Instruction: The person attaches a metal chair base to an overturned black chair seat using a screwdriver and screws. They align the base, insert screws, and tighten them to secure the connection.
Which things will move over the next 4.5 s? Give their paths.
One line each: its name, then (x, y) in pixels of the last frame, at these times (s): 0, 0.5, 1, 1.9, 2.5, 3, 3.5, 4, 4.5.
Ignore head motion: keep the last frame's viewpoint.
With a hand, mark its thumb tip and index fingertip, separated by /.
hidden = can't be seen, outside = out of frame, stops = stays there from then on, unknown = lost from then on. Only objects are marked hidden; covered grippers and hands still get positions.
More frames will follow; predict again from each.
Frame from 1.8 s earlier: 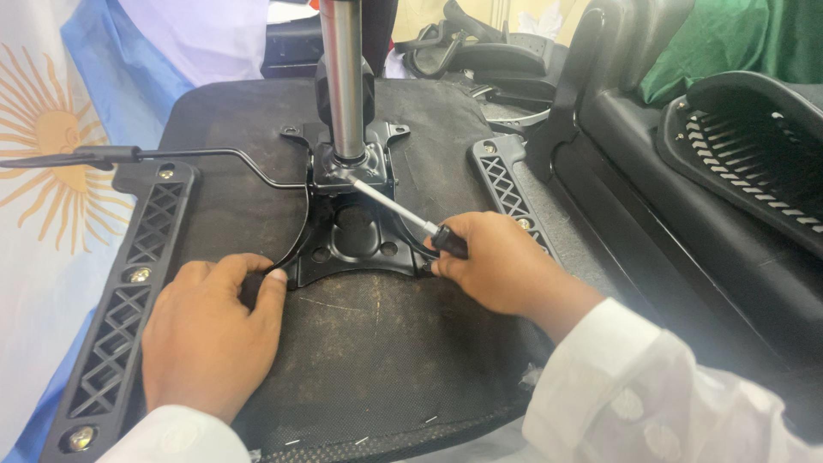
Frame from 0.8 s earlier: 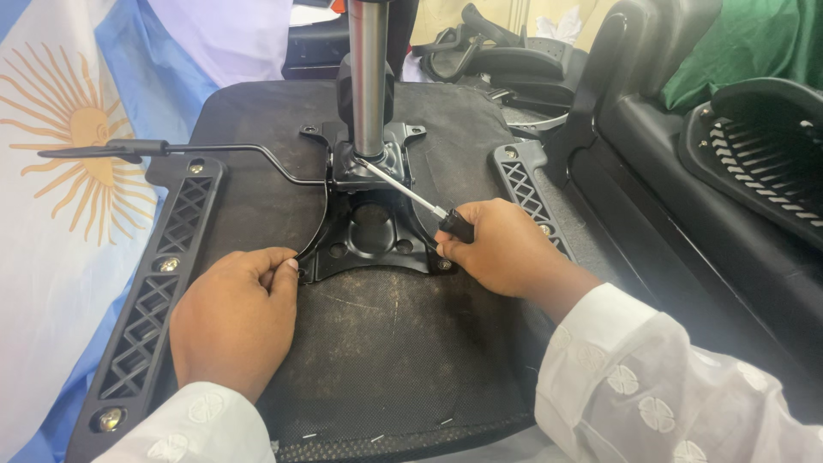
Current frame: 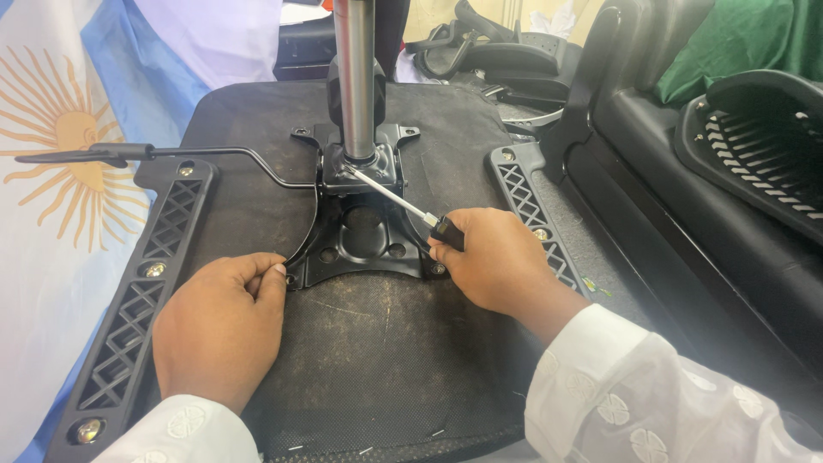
black-handled screwdriver: (446, 231) (446, 233) (447, 231) (484, 278) outside outside outside outside outside
black metal chair base with steel cylinder and lever: (360, 177) (362, 177) (365, 175) (279, 193) stops
left hand: (277, 273)/(279, 267) (276, 268)/(279, 262) (275, 264)/(277, 262) (262, 266)/(243, 242) outside outside outside outside outside
right hand: (433, 249)/(439, 252) (434, 249)/(443, 254) (432, 248)/(443, 252) (474, 310)/(462, 292) outside outside outside outside outside

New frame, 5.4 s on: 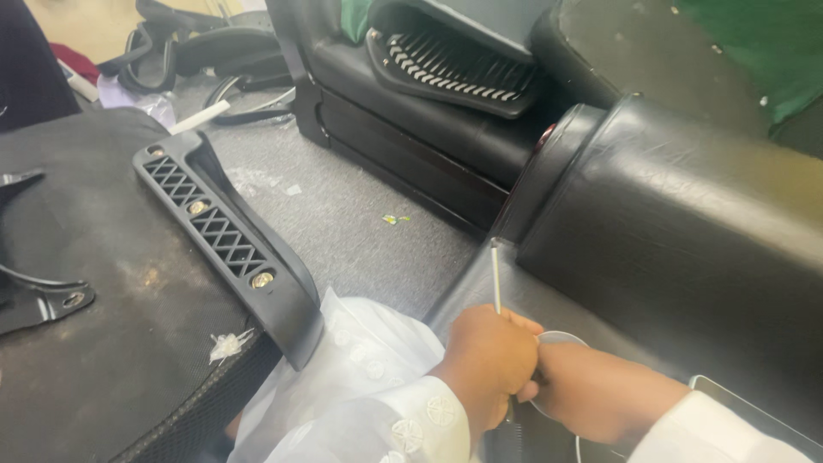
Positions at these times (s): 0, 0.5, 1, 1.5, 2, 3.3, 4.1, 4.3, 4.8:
black-handled screwdriver: (505, 373) (514, 388) (517, 394) (496, 387) (484, 385) (424, 369) (268, 359) (22, 441) outside
clear plastic cup: (558, 360) (578, 362) (567, 345) (548, 367) (542, 356) (527, 387) (527, 387) hidden hidden
handful of metal screws: hidden hidden hidden hidden (550, 327) (587, 337) (403, 301) (204, 312) outside
left hand: (521, 341)/(533, 334) (560, 354)/(553, 364) (538, 334)/(546, 342) (501, 333)/(516, 346) (499, 322)/(502, 344) (431, 293)/(441, 301) (254, 259)/(292, 269) outside outside
right hand: (552, 396)/(521, 403) (540, 400)/(516, 409) (536, 403)/(516, 413) (538, 393)/(513, 393) (551, 314)/(540, 312) (604, 326)/(574, 316) (448, 220)/(359, 246) (206, 219)/(159, 262) outside

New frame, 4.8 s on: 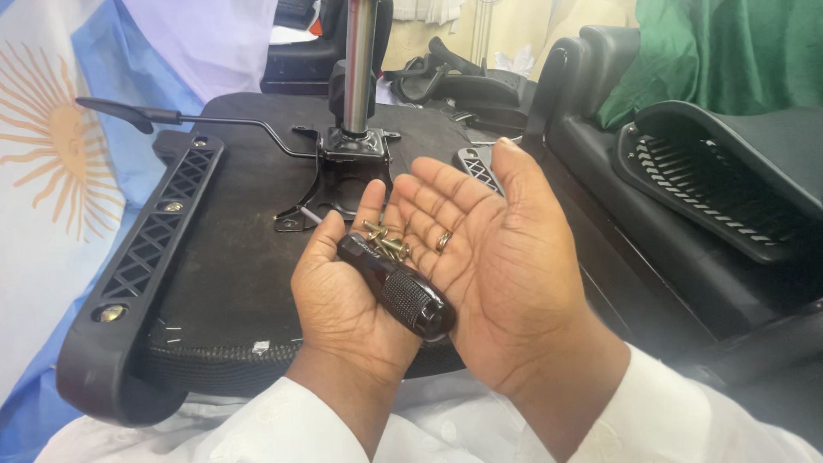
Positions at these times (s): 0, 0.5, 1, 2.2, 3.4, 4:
black-handled screwdriver: (364, 258) (358, 239) (420, 246) (441, 203) (440, 205) (437, 209)
handful of metal screws: (386, 240) (376, 230) (389, 262) hidden hidden hidden
left hand: (330, 215)/(387, 177) (309, 224)/(383, 207) (313, 229)/(394, 215) (405, 229)/(402, 235) (401, 231)/(398, 228) (399, 235)/(397, 234)
right hand: (507, 148)/(413, 169) (387, 269)/(367, 237) (388, 284)/(397, 279) (434, 223)/(439, 218) (422, 226)/(428, 225) (417, 232)/(442, 235)

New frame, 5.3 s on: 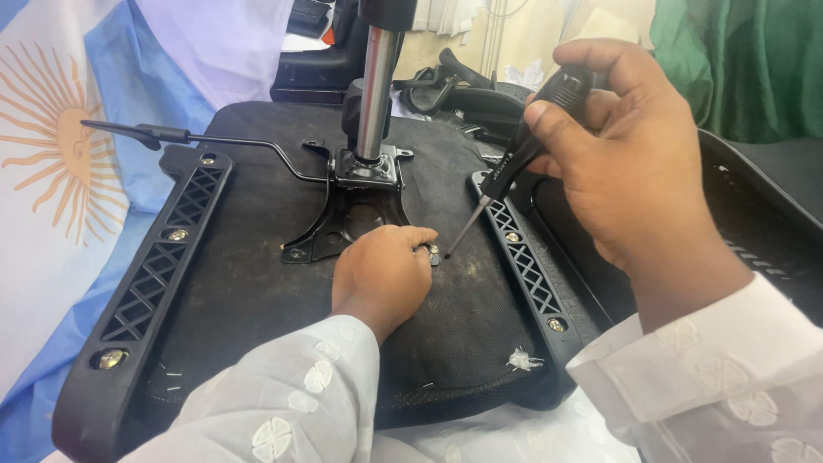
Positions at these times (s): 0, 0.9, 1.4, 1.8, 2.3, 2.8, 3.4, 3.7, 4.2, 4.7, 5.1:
black-handled screwdriver: (505, 174) (481, 171) (484, 172) (481, 176) (473, 178) (468, 176) (465, 173) (462, 180) (472, 177) (469, 175) (474, 183)
left hand: (421, 250)/(431, 238) (427, 257)/(430, 247) (434, 259)/(431, 247) (427, 257)/(428, 245) (433, 253)/(425, 252) (433, 264)/(425, 252) (430, 249)/(423, 253) (437, 254)/(428, 259) (438, 261)/(429, 239) (436, 267)/(428, 243) (437, 261)/(426, 253)
right hand: (534, 110)/(556, 51) (493, 119)/(515, 61) (499, 136)/(537, 56) (491, 153)/(522, 72) (483, 136)/(515, 73) (476, 139)/(498, 65) (475, 128)/(504, 74) (452, 130)/(488, 99) (465, 138)/(502, 55) (475, 151)/(500, 54) (466, 140)/(522, 81)

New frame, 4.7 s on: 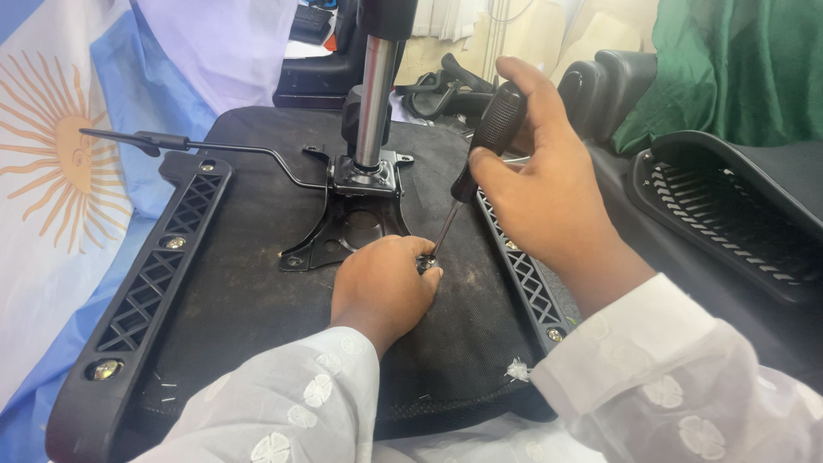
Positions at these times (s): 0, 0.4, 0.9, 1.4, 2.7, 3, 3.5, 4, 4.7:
black-handled screwdriver: (468, 181) (473, 189) (469, 188) (462, 191) (456, 189) stops
left hand: (436, 273)/(427, 249) (436, 267)/(426, 259) (430, 266)/(425, 251) (433, 260)/(425, 255) (434, 261)/(425, 262) (427, 257)/(421, 258) (432, 259)/(423, 262) stops
right hand: (474, 157)/(498, 60) (465, 146)/(521, 87) (475, 152)/(499, 78) (467, 151)/(486, 96) (446, 147)/(482, 107) (449, 141)/(474, 72) (457, 140)/(484, 91) (465, 142)/(466, 63) (459, 133)/(474, 82)

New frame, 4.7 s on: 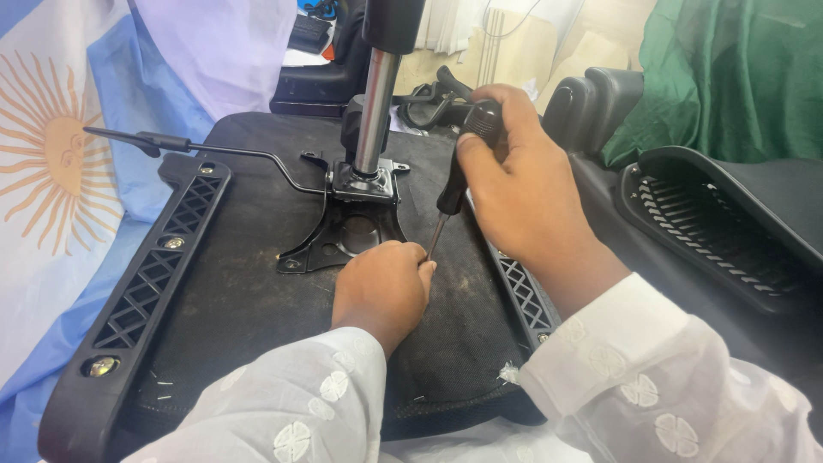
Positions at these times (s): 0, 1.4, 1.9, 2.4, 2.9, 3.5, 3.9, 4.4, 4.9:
black-handled screwdriver: (454, 192) (453, 194) (460, 195) (459, 209) (460, 200) (459, 202) (463, 208) (467, 205) (460, 198)
right hand: (460, 138)/(476, 90) (459, 144)/(471, 97) (473, 149)/(487, 91) (436, 164)/(460, 135) (452, 156)/(466, 138) (465, 168)/(471, 135) (454, 159)/(467, 151) (469, 154)/(484, 130) (474, 155)/(477, 132)

